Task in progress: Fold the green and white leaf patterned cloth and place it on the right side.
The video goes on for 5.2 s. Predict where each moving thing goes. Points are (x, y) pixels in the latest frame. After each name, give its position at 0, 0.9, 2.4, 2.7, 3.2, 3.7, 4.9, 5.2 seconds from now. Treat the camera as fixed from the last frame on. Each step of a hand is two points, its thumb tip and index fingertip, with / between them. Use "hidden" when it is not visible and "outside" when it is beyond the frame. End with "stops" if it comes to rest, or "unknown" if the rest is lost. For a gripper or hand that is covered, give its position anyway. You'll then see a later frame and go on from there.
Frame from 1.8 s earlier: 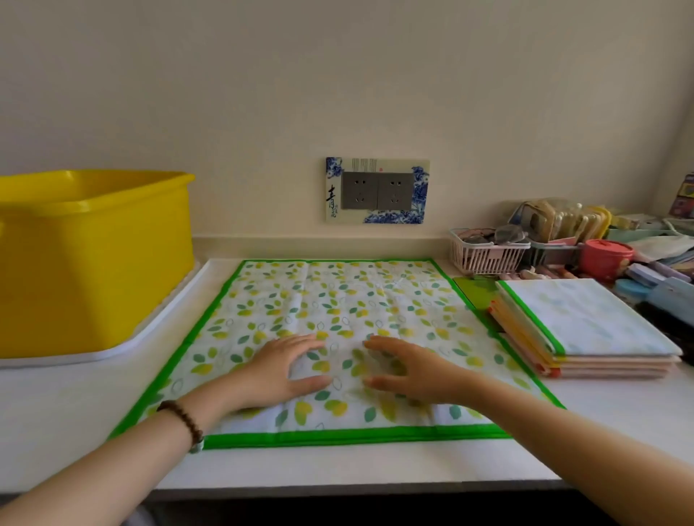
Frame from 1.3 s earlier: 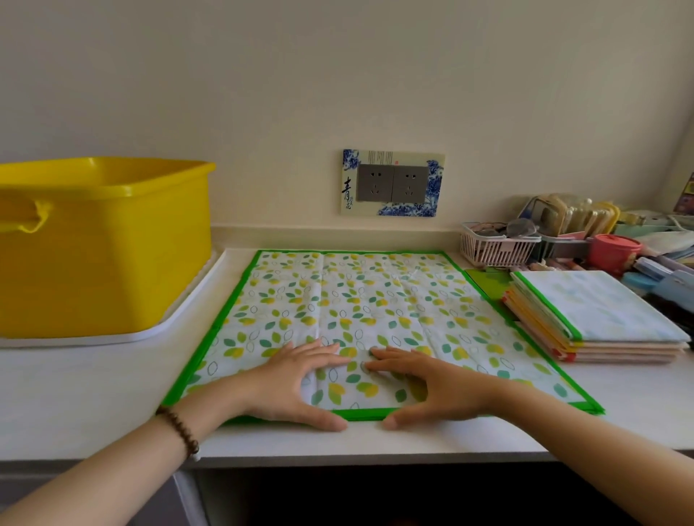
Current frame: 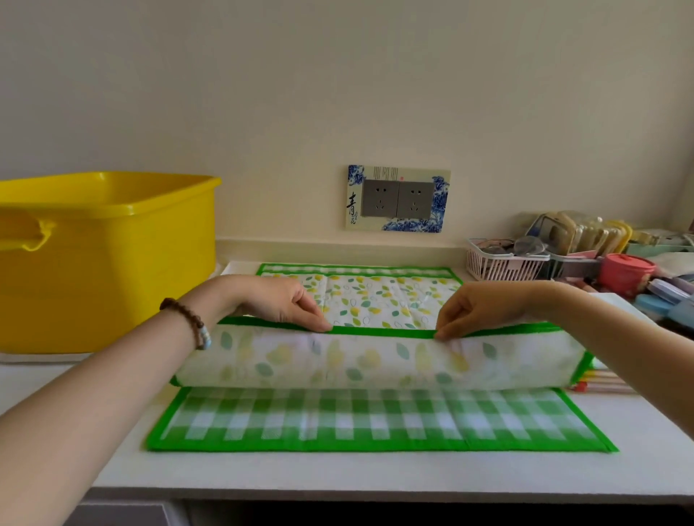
green and white leaf patterned cloth: (374, 336) (358, 320) (364, 322) (364, 320) (364, 321) (363, 321) (367, 320) (364, 316)
left hand: (333, 329)/(327, 336) (362, 339)/(354, 318) (372, 362)/(350, 320) (373, 362)/(351, 319) (356, 362)/(346, 324) (299, 359)/(300, 327) (328, 344)/(325, 351) (319, 332)/(303, 353)
right hand: (435, 340)/(441, 348) (399, 310)/(400, 310) (455, 330)/(459, 314) (383, 341)/(379, 321) (372, 353)/(370, 328) (374, 351)/(369, 326) (394, 368)/(381, 337) (420, 348)/(410, 344)

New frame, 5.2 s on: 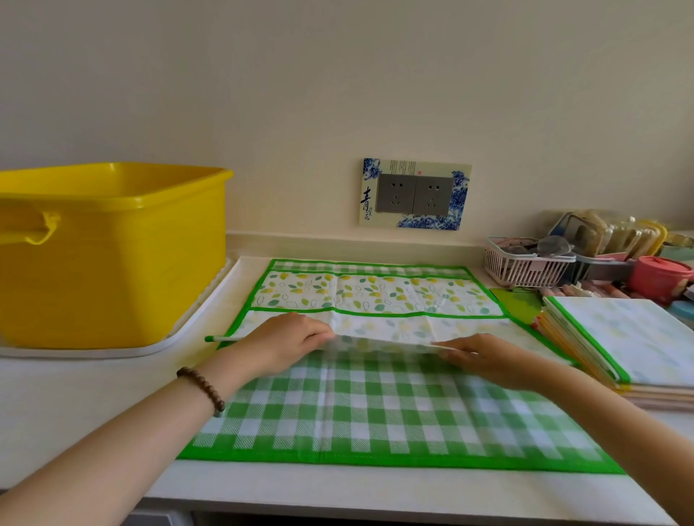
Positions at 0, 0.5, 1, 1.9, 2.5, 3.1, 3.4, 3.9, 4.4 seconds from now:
green and white leaf patterned cloth: (380, 318) (395, 338) (383, 333) (384, 325) stops
left hand: (333, 335)/(316, 355) (341, 313)/(335, 318) (383, 352)/(381, 320) (372, 326)/(366, 309) (370, 328)/(362, 307) (389, 345)/(361, 308) (390, 345)/(361, 308) (392, 344)/(363, 310) (352, 346)/(336, 312)
right hand: (439, 354)/(428, 348) (457, 332)/(466, 340) (427, 322)/(432, 324) (424, 297)/(424, 299) (378, 313)/(376, 300) (442, 321)/(447, 305) (465, 319)/(470, 306) (396, 335)/(391, 314) (396, 335)/(391, 315)

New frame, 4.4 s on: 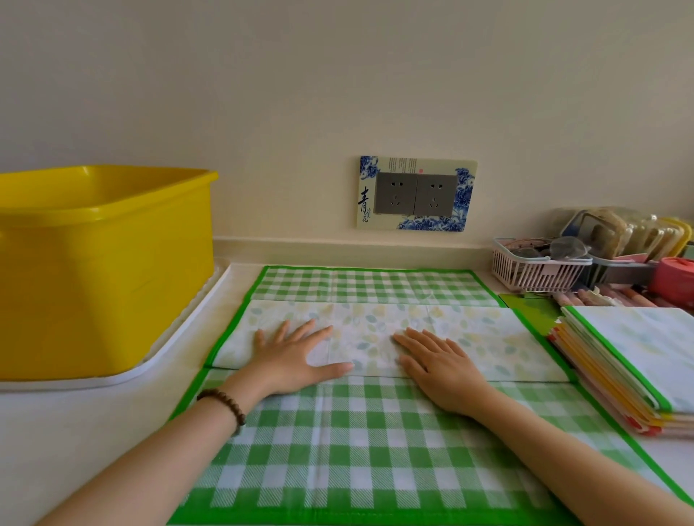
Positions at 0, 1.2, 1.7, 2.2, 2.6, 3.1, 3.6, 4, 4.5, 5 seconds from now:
green and white leaf patterned cloth: (382, 338) (370, 338) (362, 361) (391, 363) (388, 367) (390, 369) (386, 366) (386, 354) (386, 332) (383, 329)
left hand: (350, 368)/(333, 326) (350, 317)/(344, 301) (330, 349)/(324, 335) (357, 405)/(361, 365) (343, 487)/(358, 378) (343, 491)/(358, 379) (329, 503)/(355, 379) (336, 413)/(346, 375) (349, 367)/(315, 305) (354, 359)/(325, 310)
right hand: (399, 352)/(393, 329) (375, 369)/(350, 366) (417, 360)/(400, 346) (450, 364)/(432, 341) (463, 405)/(426, 383) (479, 408)/(438, 390) (452, 419)/(416, 396) (451, 386)/(434, 380) (426, 345)/(437, 361) (378, 378)/(361, 354)

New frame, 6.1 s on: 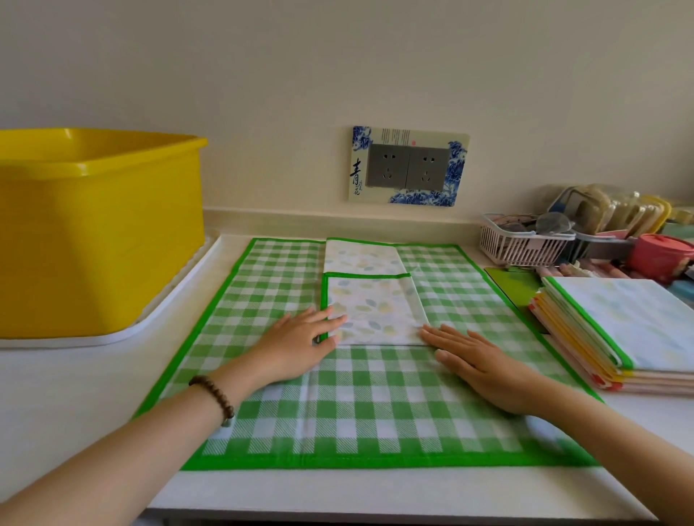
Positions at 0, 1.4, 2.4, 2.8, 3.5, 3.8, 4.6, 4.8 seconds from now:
green and white leaf patterned cloth: (371, 297) (383, 363) (385, 285) (373, 301) (370, 307) stops
left hand: (341, 333)/(351, 313) (321, 412)/(357, 374) (336, 325)/(330, 330) (341, 302)/(314, 282) (353, 303)/(348, 284) (354, 302)/(349, 285) (341, 312)/(335, 288) (339, 310)/(334, 288)
right hand: (436, 354)/(413, 329) (429, 420)/(395, 368) (418, 324)/(413, 317) (409, 316)/(415, 313) (367, 286)/(363, 267) (356, 291)/(354, 276) (372, 294)/(376, 277) (345, 307)/(347, 287)

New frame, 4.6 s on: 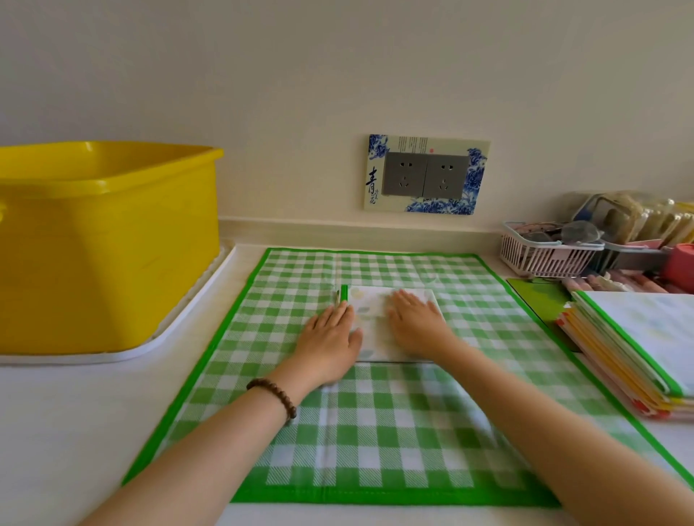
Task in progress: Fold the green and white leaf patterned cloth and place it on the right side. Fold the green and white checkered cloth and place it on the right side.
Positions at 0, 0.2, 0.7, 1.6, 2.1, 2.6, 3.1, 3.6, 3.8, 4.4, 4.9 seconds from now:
green and white leaf patterned cloth: (393, 323) (394, 323) (392, 322) (410, 319) (577, 283) outside (686, 341) (683, 335) stops
left hand: (360, 327)/(352, 302) (357, 326)/(352, 301) (359, 321)/(346, 296) (366, 315)/(347, 287) (509, 274)/(510, 281) (641, 312)/(623, 319) (622, 322)/(598, 327) (589, 305)/(566, 312) (546, 290)/(517, 295) (365, 417)/(357, 362) (364, 509)/(378, 420)
right hand: (391, 308)/(394, 290) (363, 322)/(364, 300) (420, 327)/(428, 305) (440, 309)/(439, 314) (620, 259)/(604, 252) outside outside outside (623, 271)/(622, 248) (402, 413)/(405, 359) (401, 514)/(381, 440)

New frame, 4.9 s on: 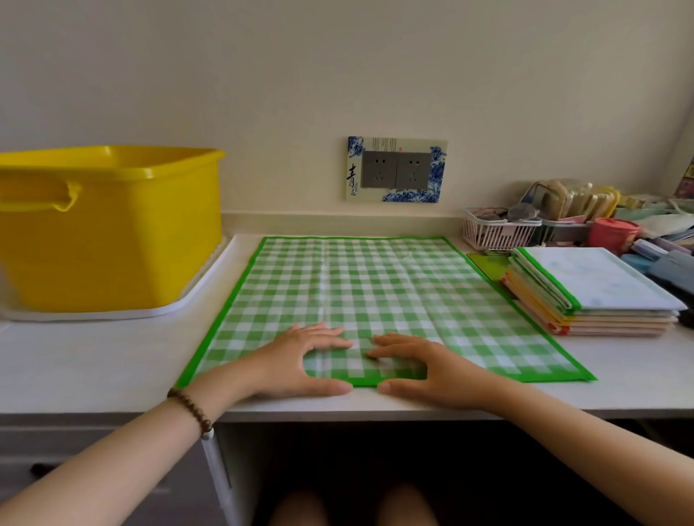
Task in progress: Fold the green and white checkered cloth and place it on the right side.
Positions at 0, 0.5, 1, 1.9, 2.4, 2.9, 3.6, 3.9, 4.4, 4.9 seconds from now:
left hand: (351, 388)/(360, 340) (335, 363)/(344, 360) (323, 320)/(318, 337) (369, 288)/(361, 279) (364, 307)/(351, 285) (363, 308)/(351, 285) (367, 312)/(351, 286) (369, 313)/(351, 287) (354, 313)/(349, 290) (292, 314)/(294, 293)
right hand: (376, 389)/(362, 349) (407, 364)/(390, 361) (453, 325)/(455, 341) (415, 276)/(415, 275) (393, 268)/(393, 260) (368, 289)/(367, 277) (455, 291)/(457, 278) (384, 297)/(378, 279) (372, 311)/(369, 288) (373, 312)/(368, 289)

